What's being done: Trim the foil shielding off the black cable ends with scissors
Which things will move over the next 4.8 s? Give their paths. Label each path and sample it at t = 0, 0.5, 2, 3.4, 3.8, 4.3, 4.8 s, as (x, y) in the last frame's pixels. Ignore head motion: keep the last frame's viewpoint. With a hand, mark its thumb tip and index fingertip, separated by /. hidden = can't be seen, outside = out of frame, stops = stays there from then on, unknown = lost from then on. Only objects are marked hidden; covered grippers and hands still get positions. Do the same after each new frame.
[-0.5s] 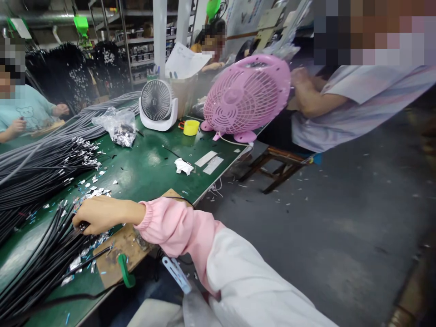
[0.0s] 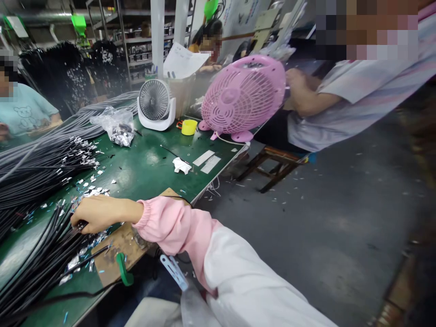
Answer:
black thread-snip scissors: (80, 224) (91, 228) (88, 209) (79, 212) (79, 218) (81, 216) (79, 213)
black cable: hidden hidden (45, 225) (29, 249) (34, 248) (37, 243) (45, 243)
right hand: (82, 224)/(79, 231) (88, 231)/(84, 236) (79, 214)/(75, 221) (64, 221)/(61, 216) (59, 224)/(64, 236) (63, 221)/(66, 232) (65, 224)/(77, 230)

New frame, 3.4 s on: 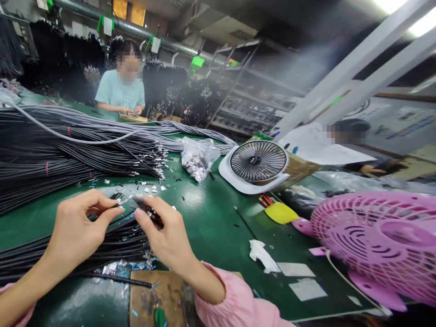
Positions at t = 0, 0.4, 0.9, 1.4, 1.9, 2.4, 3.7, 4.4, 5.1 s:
black thread-snip scissors: (150, 213) (148, 220) (150, 219) (156, 217) (141, 257) (156, 210) (141, 224) (148, 210) (148, 213)
black cable: (99, 214) (102, 217) (105, 213) (111, 220) (113, 223) (100, 209) (105, 219) (99, 212) (105, 217)
left hand: (120, 205)/(116, 212) (116, 206)/(115, 216) (122, 208)/(123, 215) (122, 212)/(125, 222) (130, 223)/(119, 245) (128, 207)/(121, 218) (121, 211)/(121, 219) (117, 206)/(121, 208) (125, 211)/(123, 226)
right hand: (134, 211)/(131, 201) (130, 210)/(123, 224) (132, 209)/(127, 221) (137, 217)/(144, 233) (139, 230)/(135, 242) (143, 203)/(146, 220) (128, 219)/(133, 234) (134, 205)/(123, 203) (133, 209)/(128, 217)

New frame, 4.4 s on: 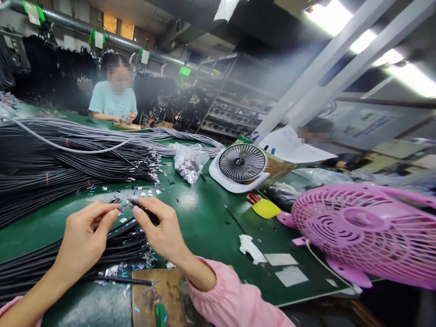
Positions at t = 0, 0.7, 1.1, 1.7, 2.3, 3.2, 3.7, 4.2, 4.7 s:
black thread-snip scissors: (146, 213) (147, 215) (149, 215) (143, 221) (145, 218) (135, 234) (147, 221) stops
black cable: (102, 216) (108, 220) (111, 224) (109, 221) (108, 221) (100, 223) (100, 225) (101, 227) (102, 223)
left hand: (119, 210)/(122, 212) (126, 214)/(125, 228) (127, 217)/(127, 216) (118, 213)/(122, 218) (125, 217)/(126, 219) (122, 213)/(126, 210) (118, 215)/(124, 210) (117, 215)/(124, 210) (117, 213)/(118, 211)
right hand: (134, 208)/(124, 207) (133, 212)/(129, 220) (135, 208)/(134, 219) (132, 213)/(129, 224) (129, 212)/(128, 222) (125, 226)/(123, 231) (133, 213)/(123, 219) (133, 214)/(126, 228) (134, 212)/(122, 216)

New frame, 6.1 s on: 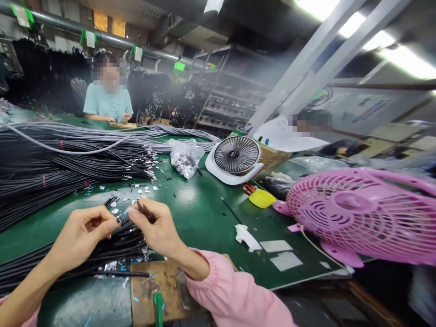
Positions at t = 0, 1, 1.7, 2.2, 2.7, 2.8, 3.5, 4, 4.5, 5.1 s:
black thread-snip scissors: (146, 213) (147, 203) (146, 214) (143, 219) (145, 221) (145, 221) (142, 205) (150, 211) (148, 218) (146, 220)
black cable: (99, 221) (101, 226) (101, 220) (101, 219) (102, 221) (102, 221) (108, 227) (106, 223) stops
left hand: (124, 219)/(112, 236) (122, 225)/(108, 237) (119, 217)/(109, 237) (124, 219)/(114, 234) (124, 221)/(118, 236) (124, 220)/(120, 235) (128, 225)/(123, 240) (124, 214)/(107, 239) (124, 215)/(113, 235) (124, 214)/(116, 236)
right hand: (126, 211)/(135, 225) (124, 219)/(133, 226) (125, 212)/(126, 222) (129, 212)/(129, 218) (130, 216)/(125, 220) (129, 218)/(124, 219) (128, 224)/(130, 228) (126, 219)/(121, 211) (127, 221)/(125, 206) (130, 220)/(122, 208)

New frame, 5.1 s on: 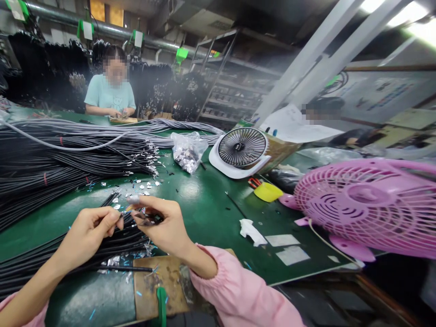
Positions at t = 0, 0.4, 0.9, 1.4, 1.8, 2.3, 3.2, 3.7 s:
black thread-snip scissors: (147, 216) (148, 215) (150, 209) (148, 207) (142, 217) (144, 213) (141, 221) (143, 222)
black cable: (104, 219) (104, 221) (106, 219) (103, 220) (97, 218) (106, 225) (97, 228) (99, 229)
left hand: (124, 211)/(117, 232) (125, 212)/(118, 234) (127, 212)/(118, 234) (123, 217)/(121, 230) (115, 215)/(115, 219) (131, 227)/(117, 244) (102, 221)/(105, 221) (101, 226)/(101, 221)
right hand: (131, 217)/(122, 204) (133, 215)/(125, 208) (127, 213)/(120, 198) (131, 208)/(124, 201) (123, 219)/(124, 226) (125, 215)/(128, 221) (123, 212)/(128, 238) (125, 212)/(127, 233)

